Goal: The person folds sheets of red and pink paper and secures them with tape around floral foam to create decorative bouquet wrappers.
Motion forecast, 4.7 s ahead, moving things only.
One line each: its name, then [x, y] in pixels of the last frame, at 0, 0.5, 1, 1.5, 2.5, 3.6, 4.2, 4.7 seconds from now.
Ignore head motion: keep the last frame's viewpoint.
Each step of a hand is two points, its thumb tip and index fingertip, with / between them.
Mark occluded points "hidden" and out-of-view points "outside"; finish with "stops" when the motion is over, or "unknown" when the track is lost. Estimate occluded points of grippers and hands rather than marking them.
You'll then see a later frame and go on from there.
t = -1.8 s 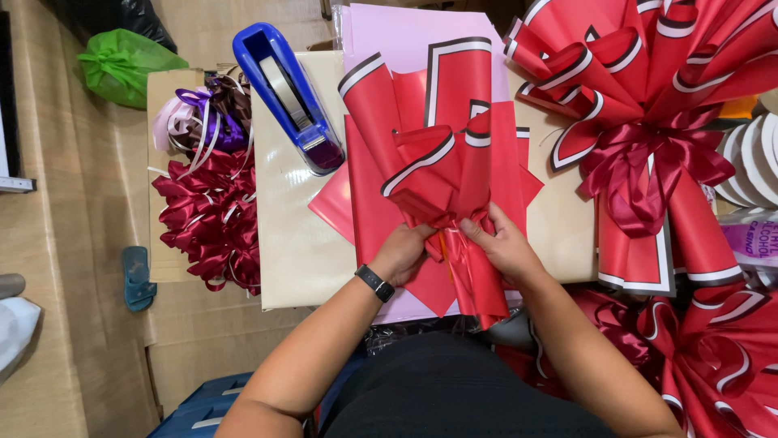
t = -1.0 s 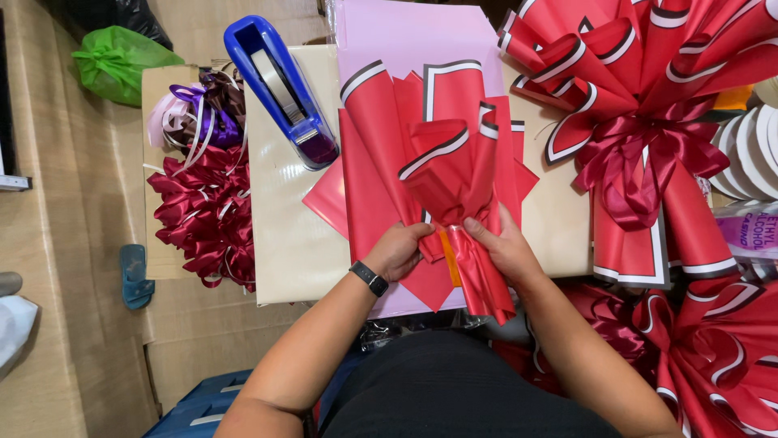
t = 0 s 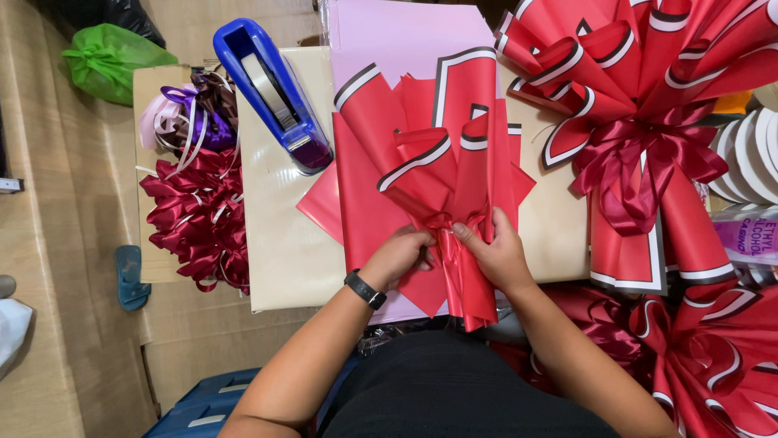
left hand: [438, 239]/[437, 243] [446, 245]/[437, 227] [418, 222]/[420, 217] [413, 218]/[406, 212] [449, 227]/[437, 208] [479, 218]/[459, 210] [467, 221]/[462, 207] [461, 235]/[459, 216]
right hand: [448, 223]/[469, 212] [443, 227]/[467, 216] [455, 220]/[472, 214] [459, 216]/[479, 210] [451, 218]/[475, 215] [454, 222]/[475, 217] [485, 217]/[472, 220] [461, 240]/[469, 225]

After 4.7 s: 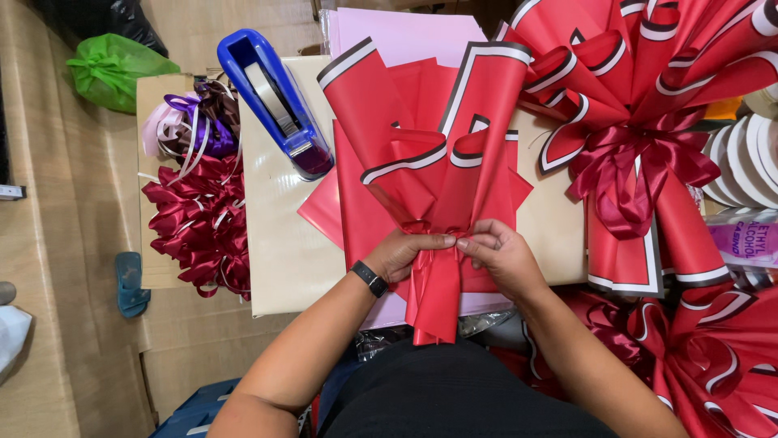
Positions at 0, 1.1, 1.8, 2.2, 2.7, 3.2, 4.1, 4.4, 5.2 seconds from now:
red paper bouquet wrapper: [438, 183] [428, 186] [462, 214] [460, 220] [429, 183] [437, 143] [422, 150] [422, 150] [438, 143]
left hand: [461, 239]/[459, 220] [449, 249]/[442, 215] [436, 290]/[440, 257] [434, 302]/[436, 270] [431, 265]/[435, 245] [418, 223]/[409, 195] [426, 241]/[428, 198] [424, 240]/[419, 193] [440, 249]/[420, 194]
right hand: [461, 244]/[469, 230] [434, 247]/[441, 237] [454, 110]/[455, 79] [431, 80]/[428, 67] [437, 6]/[447, 2] [287, 131]/[296, 133] [427, 225]/[420, 216] [411, 217]/[406, 204] [414, 183]/[400, 167]

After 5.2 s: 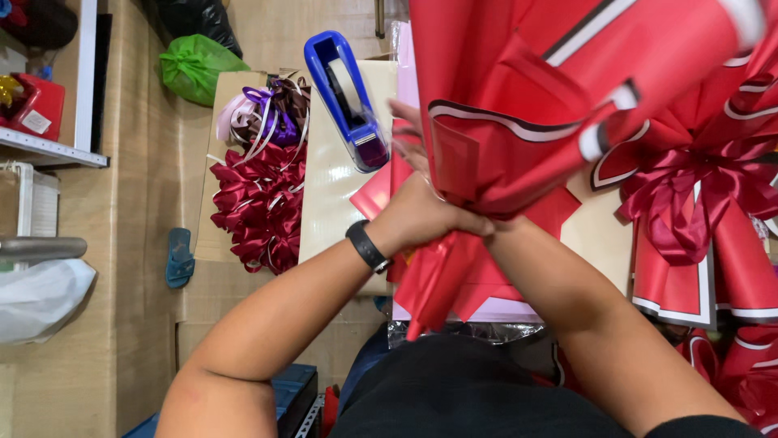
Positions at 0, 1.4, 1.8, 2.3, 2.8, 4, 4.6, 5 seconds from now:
red paper bouquet wrapper: [511, 134] [499, 178] [491, 175] [472, 184] [532, 210] [523, 231] [523, 233] [519, 237]
left hand: [502, 232]/[484, 184] [507, 250]/[491, 221] [520, 254]/[515, 241] [526, 266]/[517, 241] [436, 167]/[424, 168] [493, 237]/[513, 214] [491, 234]/[513, 209] [487, 227]/[508, 203]
right hand: [470, 182]/[458, 165] [502, 254]/[498, 253] [487, 238]/[496, 242] [500, 257]/[532, 221] [534, 282]/[547, 248] [532, 292]/[529, 253] stops

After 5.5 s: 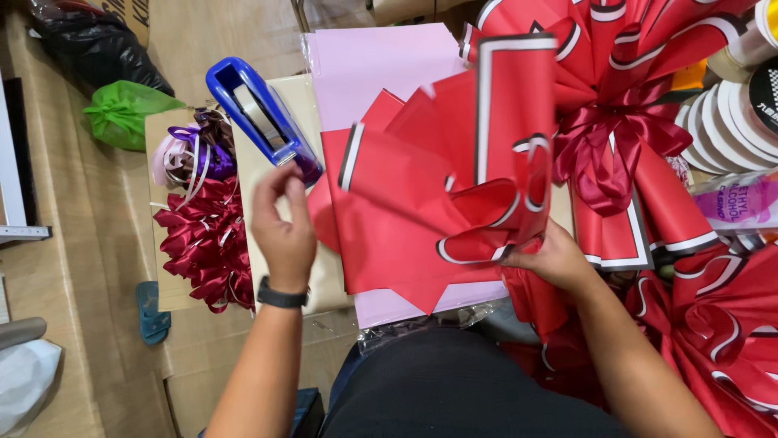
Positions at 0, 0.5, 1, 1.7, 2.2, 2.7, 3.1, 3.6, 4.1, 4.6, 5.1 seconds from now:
red paper bouquet wrapper: [486, 195] [546, 161] [543, 172] [488, 173] [494, 174] [556, 159] [561, 165] [533, 174] [542, 166] [535, 163] [438, 171]
red paper sheet with striped border: [389, 237] [397, 194] [394, 194] [389, 213] [389, 213] [369, 193] [371, 186] [364, 192] [366, 189] [365, 190] [353, 200]
left hand: [294, 182]/[293, 163] [331, 215]/[311, 185] [363, 216]/[325, 205] [352, 216]/[338, 210] [353, 216]/[343, 212] [417, 224]/[420, 208] [422, 235]/[419, 210] [424, 237]/[434, 224] [424, 237]/[428, 216] [420, 227]/[401, 206] [414, 208]/[409, 206]
right hand: [499, 267]/[508, 218] [527, 233]/[533, 195] [522, 242]/[528, 206] [480, 246]/[478, 210] [486, 247]/[484, 211] [535, 240]/[537, 201] [542, 251]/[545, 210] [510, 259]/[516, 216] [523, 252]/[523, 216] [517, 250]/[519, 213] [428, 222]/[461, 188]

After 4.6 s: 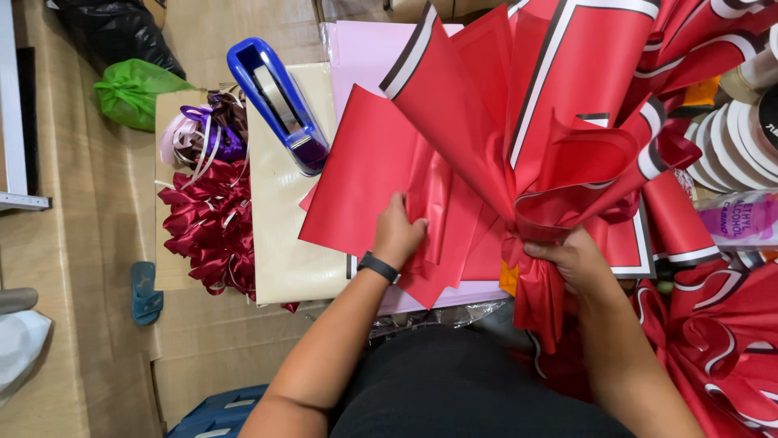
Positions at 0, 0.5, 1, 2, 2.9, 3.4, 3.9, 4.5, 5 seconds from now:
red paper bouquet wrapper: [547, 164] [451, 164] [459, 170] [455, 173] [443, 164] [450, 144] [389, 151] [277, 149] [299, 156]
red paper sheet with striped border: [374, 180] [362, 189] [365, 193] [373, 194] [342, 183] [340, 152] [329, 168] [161, 170] [196, 178]
red paper sheet with striped border: [463, 231] [463, 231] [463, 231] [463, 231] [463, 231] [463, 231] [463, 231] [428, 189] [442, 174]
left hand: [426, 221]/[409, 199] [422, 203]/[416, 201] [444, 204]/[444, 211] [465, 219]/[464, 218] [494, 215]/[481, 206] [472, 230]/[460, 211] [453, 216]/[452, 208] [352, 216]/[331, 189] [378, 212]/[354, 190]
right hand: [522, 249]/[527, 213] [437, 213]/[471, 184] [452, 222]/[479, 195] [457, 225]/[472, 195] [467, 238]/[460, 200] [323, 201]/[316, 200] [359, 149]/[363, 131] [465, 224]/[498, 196] [512, 166]/[510, 141]

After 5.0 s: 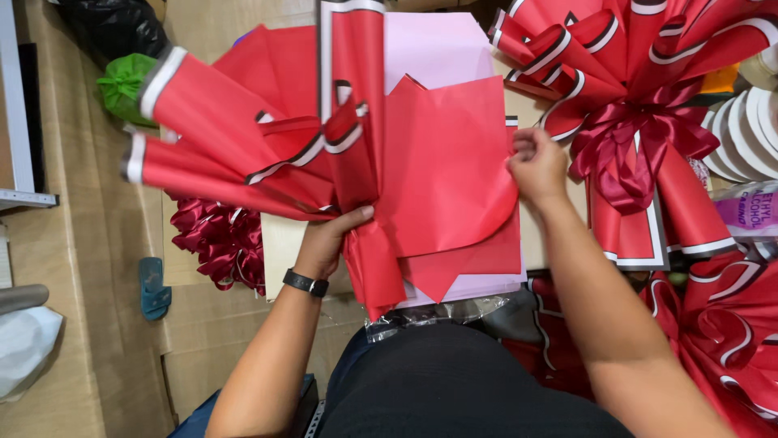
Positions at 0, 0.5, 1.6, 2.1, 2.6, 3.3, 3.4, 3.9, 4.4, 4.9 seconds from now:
red paper bouquet wrapper: [304, 152] [341, 170] [357, 166] [342, 161] [332, 166] [332, 162] [333, 162] [332, 160] [327, 161] [377, 150]
red paper sheet with striped border: [201, 176] [242, 190] [258, 172] [242, 177] [238, 190] [236, 189] [237, 189] [234, 189] [230, 192] [270, 149]
red paper sheet with striped border: [447, 168] [458, 179] [467, 182] [475, 159] [439, 157] [428, 155] [428, 154] [426, 147] [422, 145] [493, 141]
left hand: [384, 208]/[359, 186] [410, 235]/[380, 203] [411, 242]/[382, 200] [406, 232]/[385, 193] [397, 222]/[385, 195] [393, 222]/[383, 194] [394, 222]/[383, 194] [390, 220]/[380, 193] [391, 215]/[379, 192] [428, 216]/[400, 186]
right hand: [519, 159]/[518, 134] [485, 222]/[518, 190] [487, 216]/[513, 175] [529, 168]/[544, 177] [430, 197]/[439, 200] [430, 194]/[439, 182] [433, 189]/[436, 164] [418, 197]/[416, 190] [431, 191]/[444, 154] [453, 182]/[460, 172]

